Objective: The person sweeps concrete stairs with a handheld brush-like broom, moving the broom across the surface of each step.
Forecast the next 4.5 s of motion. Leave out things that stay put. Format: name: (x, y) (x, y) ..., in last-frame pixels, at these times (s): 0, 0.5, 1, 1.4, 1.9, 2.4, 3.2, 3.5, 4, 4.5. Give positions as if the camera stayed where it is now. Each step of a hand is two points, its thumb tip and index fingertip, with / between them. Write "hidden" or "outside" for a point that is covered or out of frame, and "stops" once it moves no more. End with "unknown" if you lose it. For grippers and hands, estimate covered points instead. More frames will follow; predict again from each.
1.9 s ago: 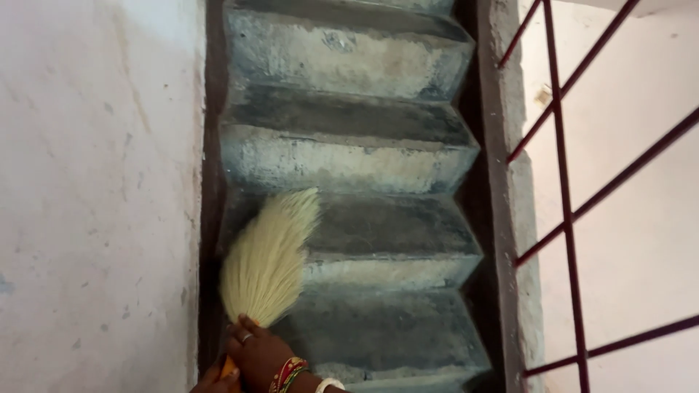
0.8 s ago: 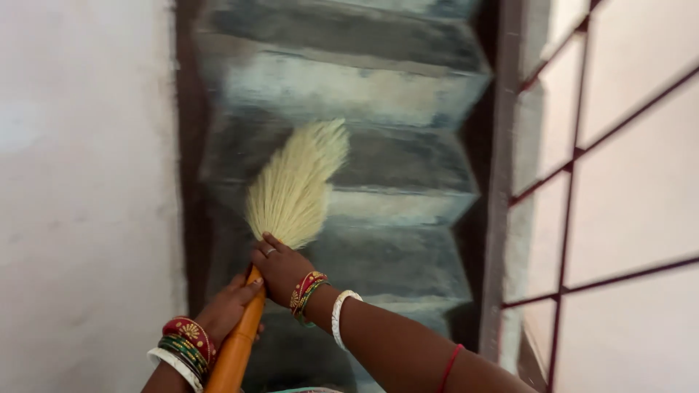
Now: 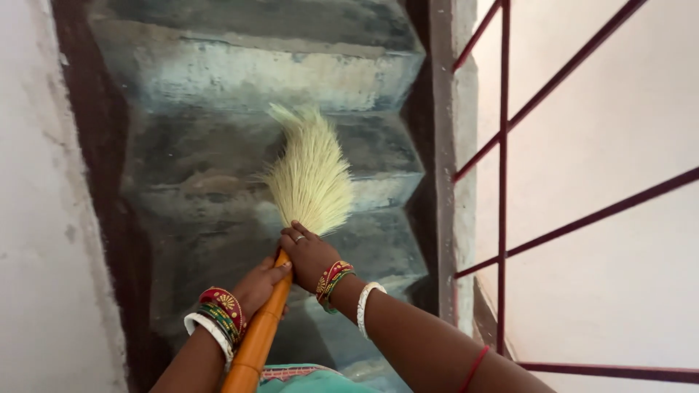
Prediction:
grass broom with orange handle: (308, 207) (178, 225) (262, 206) (361, 207) (219, 214) (305, 206) (364, 210) (331, 213) (272, 232) (278, 242)
left hand: (285, 264)/(286, 260) (166, 298)/(165, 290) (251, 269)/(249, 262) (334, 258)/(329, 250) (213, 283)/(208, 277) (287, 264)/(283, 259) (323, 259)/(322, 261) (283, 271)/(288, 280) (228, 293)/(238, 300) (236, 299)/(248, 302)
right hand: (286, 264)/(280, 241) (172, 297)/(158, 275) (254, 267)/(245, 247) (334, 258)/(331, 238) (213, 282)/(201, 261) (288, 266)/(283, 239) (333, 261)/(331, 244) (294, 271)/(290, 249) (234, 300)/(229, 274) (242, 306)/(239, 282)

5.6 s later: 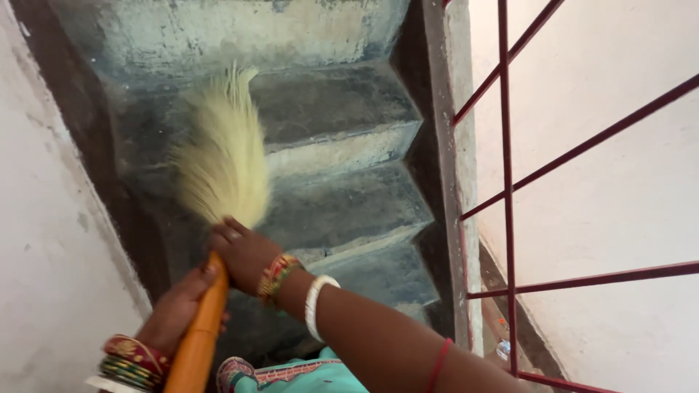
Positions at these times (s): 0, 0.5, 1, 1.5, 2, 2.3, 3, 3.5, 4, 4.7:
grass broom with orange handle: (226, 198) (251, 189) (301, 172) (281, 166) (355, 144) (399, 145) (394, 148) (378, 154) (278, 183) (224, 201)
left hand: (212, 260)/(224, 262) (225, 251)/(233, 251) (287, 229)/(293, 232) (275, 233)/(273, 234) (351, 197)/(346, 200) (380, 194)/(373, 196) (383, 198)/(375, 200) (362, 208)/(356, 209) (270, 248)/(263, 250) (213, 271)/(212, 266)
right hand: (223, 268)/(213, 240) (231, 255)/(222, 240) (289, 234)/(284, 213) (281, 240)/(268, 216) (354, 203)/(345, 180) (379, 195)/(373, 180) (386, 204)/(378, 183) (364, 214)/(355, 194) (279, 258)/(267, 225) (218, 276)/(207, 252)

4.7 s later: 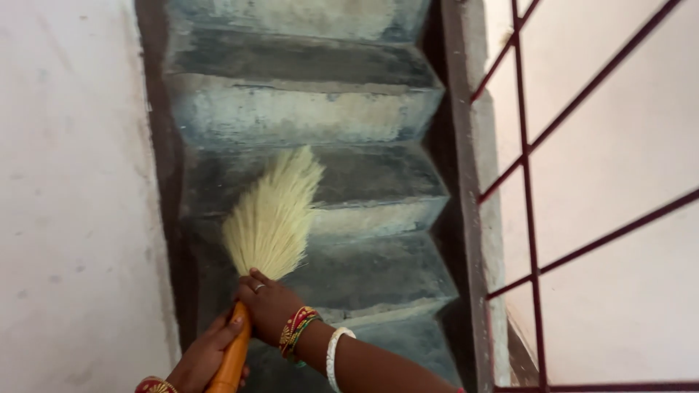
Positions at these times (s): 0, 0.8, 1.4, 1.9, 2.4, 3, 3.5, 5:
grass broom with orange handle: (263, 251) (301, 244) (349, 230) (425, 220) (381, 220) (429, 223) (360, 234) (245, 274)
left hand: (242, 316)/(241, 311) (271, 305)/(268, 302) (339, 285)/(335, 285) (404, 266)/(397, 262) (375, 269)/(369, 272) (409, 270)/(400, 266) (353, 290)/(343, 286) (230, 347)/(231, 335)
right hand: (246, 321)/(240, 297) (277, 315)/(274, 285) (343, 290)/(335, 267) (406, 274)/(398, 253) (377, 275)/(368, 257) (412, 275)/(404, 253) (360, 294)/(350, 269) (235, 347)/(224, 325)

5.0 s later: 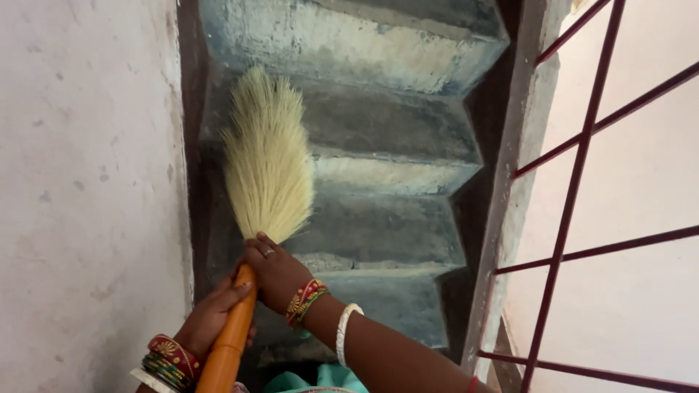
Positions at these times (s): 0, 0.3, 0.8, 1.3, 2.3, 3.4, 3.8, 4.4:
grass broom with orange handle: (269, 211) (258, 212) (257, 246) (265, 315) (308, 335) (293, 319) (267, 318) (265, 327)
left hand: (250, 280)/(249, 267) (238, 282)/(237, 268) (241, 316)/(242, 306) (250, 376)/(253, 361) outside/(283, 381) (263, 386)/(262, 368) (252, 388)/(254, 377) outside/(239, 385)
right hand: (253, 280)/(244, 257) (244, 280)/(232, 260) (241, 312)/(231, 294) (255, 386)/(245, 364) outside/(274, 374) (262, 385)/(257, 362) (251, 373)/(241, 358) outside/(232, 383)

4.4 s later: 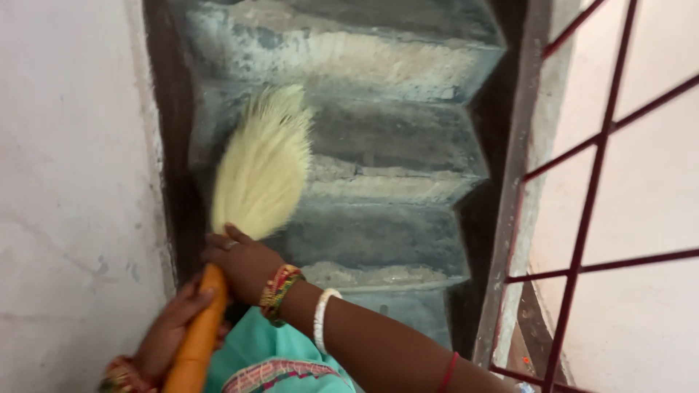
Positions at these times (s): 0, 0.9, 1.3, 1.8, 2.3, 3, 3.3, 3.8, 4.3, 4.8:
grass broom with orange handle: (248, 207) (327, 187) (358, 179) (286, 196) (417, 195) (350, 197) (425, 193) (332, 188) (417, 190) (371, 190)
left hand: (211, 286)/(219, 271) (305, 243)/(307, 241) (327, 227)/(330, 226) (285, 272)/(273, 262) (389, 259)/(381, 247) (328, 266)/(323, 255) (393, 251)/(389, 238) (309, 261)/(304, 250) (385, 252)/(383, 238) (339, 255)/(334, 242)
right hand: (229, 290)/(210, 266) (309, 245)/(300, 221) (332, 244)/(320, 210) (277, 267)/(265, 242) (383, 246)/(379, 220) (330, 257)/(320, 238) (388, 241)/(383, 221) (309, 252)/(303, 230) (382, 241)/(378, 219) (335, 244)/(330, 222)

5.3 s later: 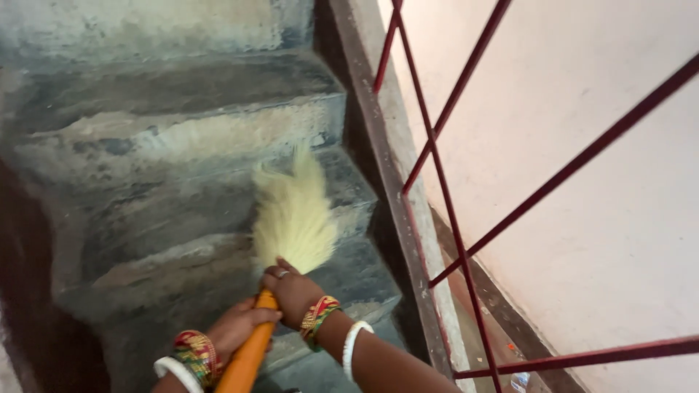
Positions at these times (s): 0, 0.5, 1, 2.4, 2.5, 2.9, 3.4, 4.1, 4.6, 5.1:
grass broom with orange handle: (293, 242) (246, 255) (268, 240) (285, 231) (251, 244) (222, 258) (245, 250) (255, 248) (191, 276) (178, 280)
left hand: (276, 314)/(278, 310) (231, 335)/(229, 331) (264, 308)/(263, 307) (270, 302)/(270, 296) (243, 318)/(241, 316) (228, 333)/(228, 331) (246, 325)/(246, 320) (254, 322)/(254, 316) (189, 365)/(187, 360) (182, 365)/(183, 357)
right hand: (272, 305)/(263, 286) (227, 326)/(215, 307) (262, 302)/(248, 286) (267, 293)/(253, 277) (240, 310)/(223, 292) (225, 322)/(208, 311) (242, 317)/(224, 302) (250, 314)/(235, 301) (185, 354)/(166, 343) (180, 353)/(160, 339)

